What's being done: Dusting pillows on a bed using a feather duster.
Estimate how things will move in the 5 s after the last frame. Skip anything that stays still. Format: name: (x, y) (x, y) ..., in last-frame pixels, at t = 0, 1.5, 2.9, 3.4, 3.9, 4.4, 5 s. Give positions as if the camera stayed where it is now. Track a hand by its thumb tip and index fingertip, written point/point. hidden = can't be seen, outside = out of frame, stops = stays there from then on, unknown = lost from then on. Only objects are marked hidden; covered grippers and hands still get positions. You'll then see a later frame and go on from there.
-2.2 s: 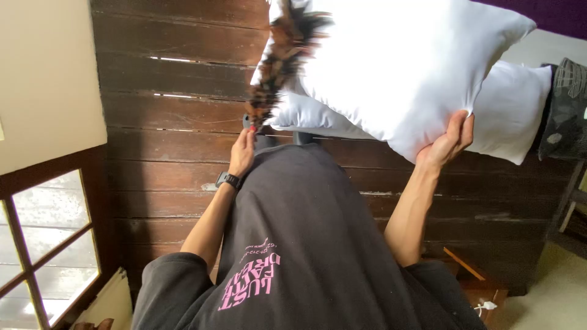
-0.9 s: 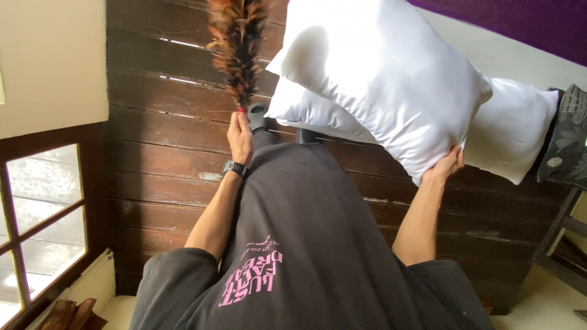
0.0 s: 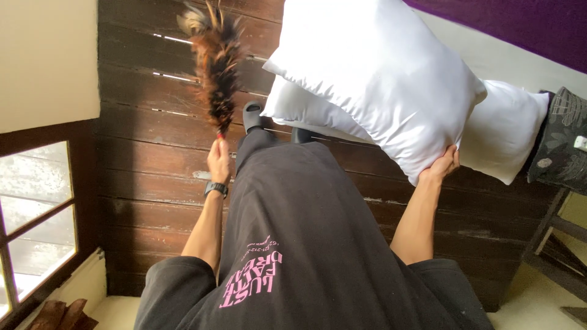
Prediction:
brown feather duster: (217, 75) (256, 64) (309, 32) (317, 61) (321, 43) (297, 61) (372, 44)
white pillow: (378, 73) (375, 79) (363, 82) (370, 83) (380, 71) (382, 77) (405, 44)
left hand: (223, 143)/(227, 141) (240, 129)/(242, 140) (267, 96)/(271, 93) (264, 112)/(263, 121) (263, 108)/(265, 113) (248, 120)/(250, 126) (292, 109)/(306, 90)
right hand: (454, 142)/(455, 147) (430, 155)/(430, 155) (413, 133)/(409, 139) (416, 138)/(416, 143) (461, 119)/(448, 117) (429, 138)/(417, 139) (479, 86)/(475, 87)

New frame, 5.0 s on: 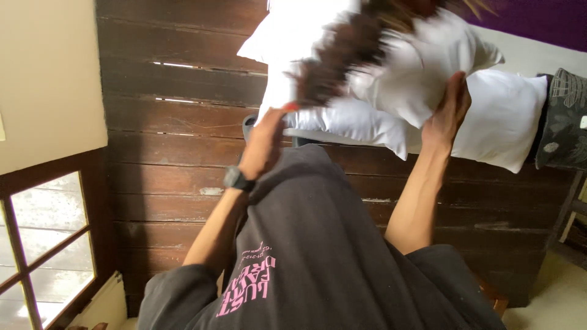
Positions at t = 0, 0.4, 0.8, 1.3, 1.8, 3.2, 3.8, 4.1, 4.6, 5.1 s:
brown feather duster: (347, 50) (333, 50) (391, 64) (297, 48) (413, 83) (330, 82) (225, 60) (301, 59) (217, 57) (324, 53)
white pillow: (381, 46) (374, 46) (360, 40) (375, 55) (351, 51) (352, 100) (341, 100) (344, 95) (359, 90) (354, 77)
left hand: (279, 122)/(290, 102) (264, 124)/(271, 107) (276, 133)/(290, 119) (238, 126)/(246, 113) (287, 144)/(296, 137) (262, 135)/(266, 129) (224, 135)/(230, 129) (254, 126)/(260, 120) (218, 134)/(225, 128) (268, 120)/(276, 119)
right hand: (459, 77)/(457, 78) (450, 73)/(446, 82) (432, 81)/(434, 85) (418, 99)/(421, 105) (383, 110)/(392, 97) (384, 182)/(384, 178) (411, 154)/(398, 156) (403, 136)/(402, 148) (418, 130)/(427, 140) (412, 110)/(420, 97)

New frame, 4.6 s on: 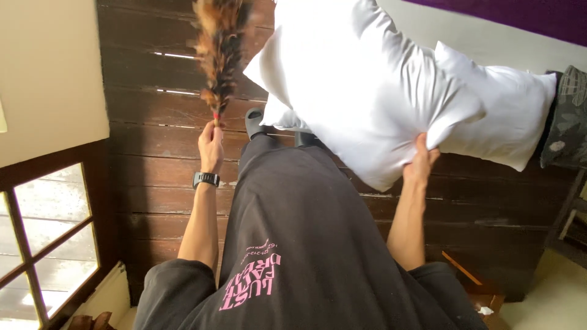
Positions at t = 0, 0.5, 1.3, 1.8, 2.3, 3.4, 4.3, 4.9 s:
brown feather duster: (218, 50) (329, 49) (254, 41) (281, 61) (151, 65) (230, 30) (265, 34) (322, 41)
white pillow: (362, 87) (358, 73) (364, 71) (365, 73) (347, 49) (276, 75) (316, 92) (313, 95)
left hand: (219, 129)/(226, 124) (269, 117)/(278, 116) (241, 119)/(249, 112) (243, 137)/(247, 132) (202, 134)/(204, 139) (307, 124)/(290, 103) (285, 105)/(277, 107) (280, 116)/(283, 127)
right hand: (422, 130)/(431, 139) (417, 109)/(425, 96) (418, 105)/(425, 96) (418, 99)/(427, 94) (406, 60)/(432, 53) (415, 41)/(373, 44) (384, 126)/(394, 119) (377, 100)/(381, 100)

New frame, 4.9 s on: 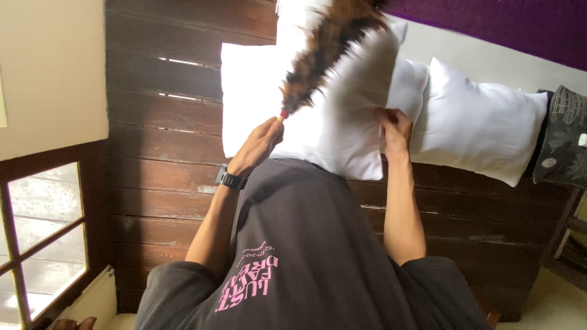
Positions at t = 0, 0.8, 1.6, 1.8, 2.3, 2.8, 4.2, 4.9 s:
brown feather duster: (326, 50) (263, 54) (320, 67) (259, 59) (356, 86) (291, 90) (310, 108) (361, 104)
white pillow: (314, 103) (309, 96) (309, 97) (311, 96) (304, 90) (315, 90) (315, 96) (313, 95)
left hand: (281, 121)/(284, 132) (246, 127)/(252, 123) (264, 139)/(269, 125) (248, 138)/(250, 127) (291, 162)/(296, 145) (282, 173)/(284, 159) (274, 183)/(279, 169) (306, 169)/(311, 161)
right hand: (376, 110)/(380, 111) (364, 95)/(366, 101) (373, 93)/(373, 97) (374, 92)/(374, 95) (377, 90)/(376, 90) (374, 82)/(376, 90) (387, 100)/(388, 105) (379, 109)/(382, 105)

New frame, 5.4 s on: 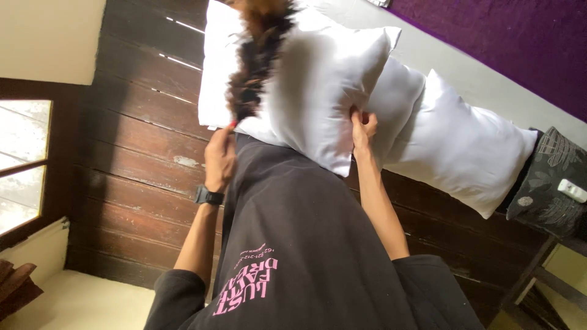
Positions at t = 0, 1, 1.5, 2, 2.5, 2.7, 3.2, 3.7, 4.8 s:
brown feather duster: (257, 55) (304, 55) (341, 82) (246, 55) (297, 73) (255, 66) (307, 68) (215, 66) (207, 71)
white pillow: (295, 84) (298, 84) (296, 85) (308, 98) (315, 100) stops
left hand: (232, 139)/(237, 128) (264, 128)/(270, 120) (275, 139)/(285, 129) (237, 127)/(242, 117) (250, 134)/(257, 126) (223, 135)/(227, 128) (250, 126)/(256, 119) (206, 127)/(210, 124) (208, 121)/(211, 117)
right hand: (353, 107)/(360, 113) (380, 109)/(386, 108) (372, 118)/(373, 119) (386, 119)/(381, 125) (390, 129)/(384, 134) (391, 131)/(384, 135) (392, 133)/(386, 138) stops

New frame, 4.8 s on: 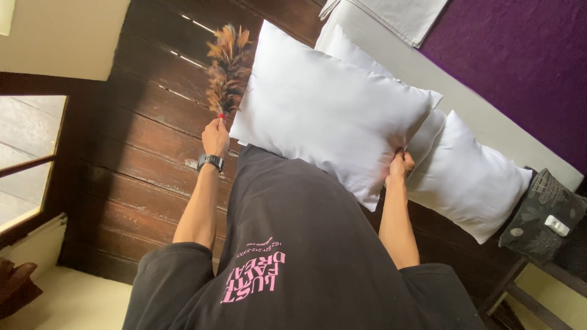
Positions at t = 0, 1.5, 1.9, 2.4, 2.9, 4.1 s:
brown feather duster: (226, 73) (310, 87) (297, 80) (217, 82) (331, 52) (396, 108)
white pillow: (328, 110) (330, 113) (328, 112) (337, 107) (342, 79) (342, 80)
left hand: (223, 122)/(226, 119) (264, 140)/(269, 134) (254, 140)/(259, 133) (220, 143)/(223, 136) (284, 120)/(293, 108) (318, 143)/(325, 137)
right hand: (402, 149)/(395, 152) (401, 151)/(398, 152) (390, 144)/(389, 150) (413, 130)/(405, 137) (422, 82)/(411, 90) (392, 115)/(392, 114)

